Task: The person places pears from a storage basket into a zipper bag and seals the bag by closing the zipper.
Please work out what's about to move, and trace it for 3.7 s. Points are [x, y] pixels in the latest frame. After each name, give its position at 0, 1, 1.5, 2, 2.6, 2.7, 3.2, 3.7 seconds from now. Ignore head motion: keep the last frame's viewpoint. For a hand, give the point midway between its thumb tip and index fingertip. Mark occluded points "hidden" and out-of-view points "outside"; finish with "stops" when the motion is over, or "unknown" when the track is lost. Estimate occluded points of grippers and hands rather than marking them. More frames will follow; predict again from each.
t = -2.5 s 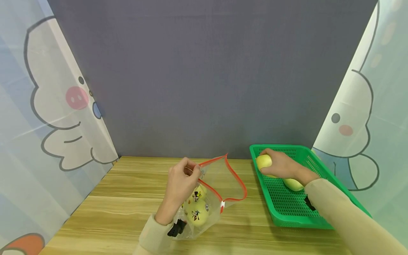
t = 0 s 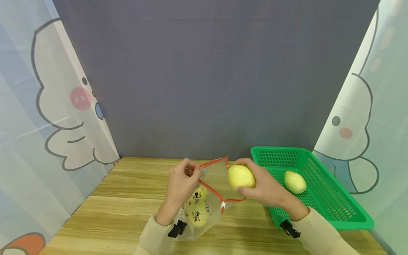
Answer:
clear zipper bag with red seal: [209, 198] [208, 198] [207, 199] [206, 202] [208, 202] [209, 203] [213, 204] [214, 204]
yellow pear: [241, 178] [233, 182] [213, 198] [213, 203] stops
left hand: [198, 173] [198, 172] [196, 171] [197, 171] [201, 174] [203, 175] [208, 177] [209, 178]
right hand: [236, 180] [224, 183] [225, 183] [231, 189] [243, 184] [247, 181] [256, 166] [265, 156]

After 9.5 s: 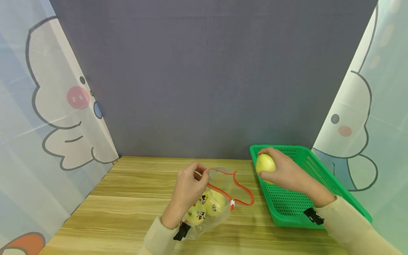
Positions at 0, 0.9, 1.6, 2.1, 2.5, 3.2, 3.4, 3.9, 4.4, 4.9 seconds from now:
clear zipper bag with red seal: [213, 203] [212, 202] [209, 203] [208, 202] [209, 201] [210, 202] [210, 202] [211, 202] [217, 203] [205, 197]
yellow pear: [215, 203] [215, 203] [214, 203] [213, 204] [213, 194] [214, 194] stops
yellow pear: [266, 166] [248, 175] [236, 183] [224, 192] [214, 217] [214, 217] [214, 217] [215, 218] [216, 218] [214, 211]
left hand: [207, 176] [207, 176] [207, 176] [206, 175] [205, 175] [206, 176] [206, 176] [208, 177] [214, 178] [233, 223]
right hand: [263, 166] [243, 176] [230, 183] [220, 185] [228, 183] [234, 184] [235, 184] [233, 187] [234, 184] [236, 184]

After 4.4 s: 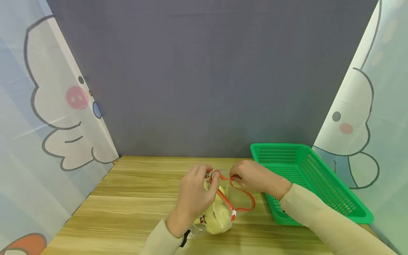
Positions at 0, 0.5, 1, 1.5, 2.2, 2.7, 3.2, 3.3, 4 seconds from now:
clear zipper bag with red seal: [218, 203] [206, 197] [206, 196] [215, 184] [212, 182] [218, 183] [218, 184] [218, 184] hidden
yellow pear: [217, 218] [215, 211] [213, 203] [210, 196] [193, 195] [197, 194] [197, 194] [197, 194] hidden
left hand: [215, 178] [235, 223] [224, 218] [199, 184] [174, 161] [174, 159] stops
right hand: [235, 184] [238, 183] [239, 183] [240, 173] [257, 162] [265, 159] [263, 158] [262, 158] unknown

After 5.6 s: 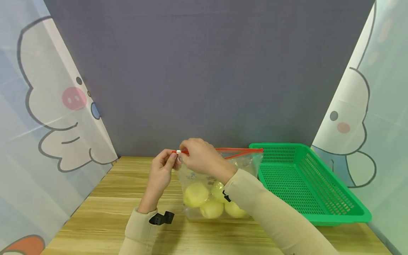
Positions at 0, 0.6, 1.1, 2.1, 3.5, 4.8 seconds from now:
right hand: [177, 155] [176, 156] [183, 157] [182, 156] [193, 156] [204, 156]

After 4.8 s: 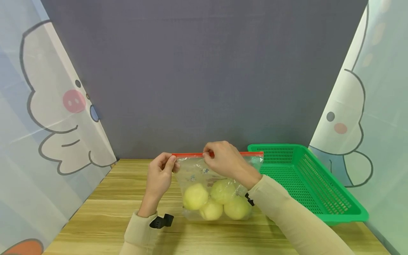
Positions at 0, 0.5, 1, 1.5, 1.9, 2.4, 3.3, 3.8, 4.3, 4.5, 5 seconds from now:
right hand: [203, 157] [207, 158] [210, 158] [213, 158] [215, 158] [218, 158] [224, 158] [225, 158] [227, 159] stops

